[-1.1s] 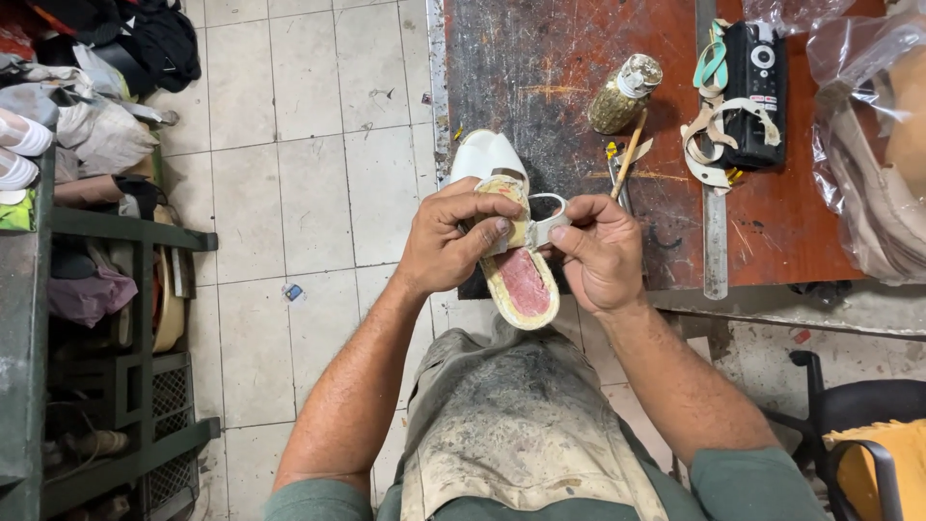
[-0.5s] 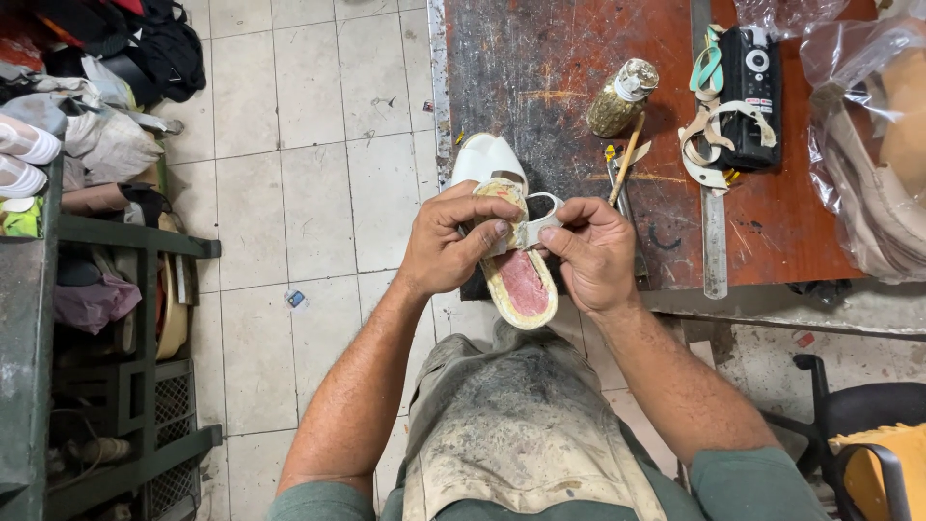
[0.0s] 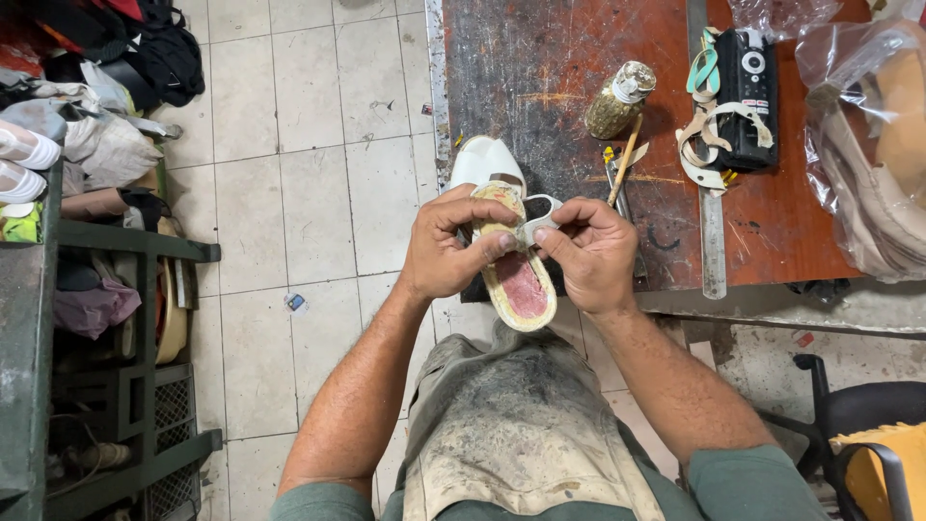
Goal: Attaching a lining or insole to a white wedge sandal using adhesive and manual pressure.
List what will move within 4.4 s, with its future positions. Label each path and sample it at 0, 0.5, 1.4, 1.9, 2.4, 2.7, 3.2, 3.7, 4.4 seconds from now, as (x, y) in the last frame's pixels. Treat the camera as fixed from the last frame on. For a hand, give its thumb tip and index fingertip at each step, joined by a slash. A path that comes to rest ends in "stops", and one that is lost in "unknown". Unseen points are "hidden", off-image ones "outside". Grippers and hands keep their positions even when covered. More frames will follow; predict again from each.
white wedge sandal: (503, 233) (503, 231) (505, 233) (502, 233) (502, 232) (503, 230) (496, 226) (504, 223) (492, 191)
left hand: (513, 238)/(511, 219) (522, 242)/(507, 224) (505, 245)/(505, 226) (496, 247)/(509, 223) (495, 245)/(511, 223) (493, 242)/(514, 219) (548, 339)/(541, 299) (490, 321)/(498, 290) (542, 225)/(534, 201)
right hand: (536, 231)/(556, 218) (539, 230)/(558, 218) (530, 234)/(555, 210) (529, 234)/(553, 193) (521, 236)/(527, 176) (520, 244)/(519, 181) (583, 273)/(587, 172) (538, 303)/(549, 280) (573, 225)/(580, 200)

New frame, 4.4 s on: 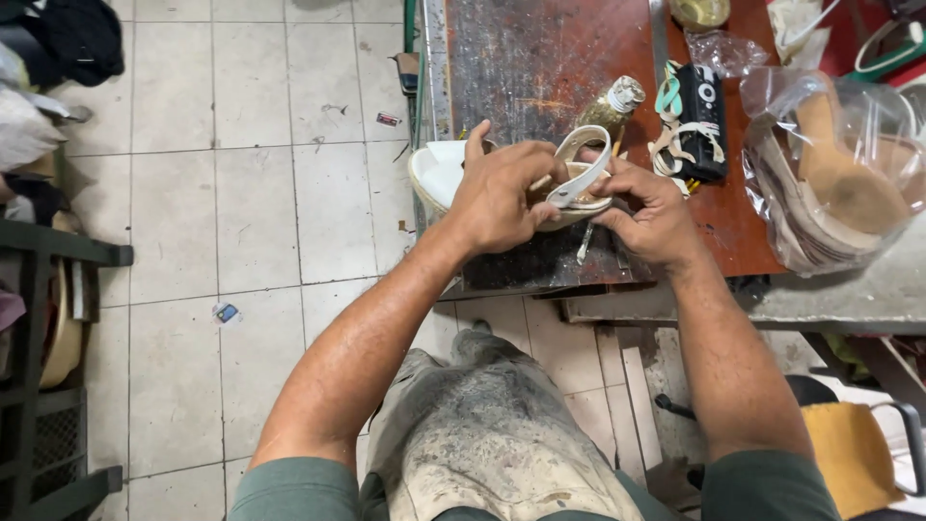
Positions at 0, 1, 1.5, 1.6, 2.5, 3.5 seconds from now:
white wedge sandal: (509, 181) (508, 189) (507, 189) (508, 186) (520, 192) (538, 211)
left hand: (554, 215)/(551, 191) (541, 221)/(558, 191) (521, 217)/(562, 191) (512, 213)/(560, 193) (546, 249)/(561, 207) (517, 177)/(498, 125)
right hand: (585, 215)/(592, 193) (659, 213)/(634, 187) (635, 189)/(623, 121) (621, 210)/(623, 140) (575, 207)/(597, 205) (552, 196)/(550, 147)

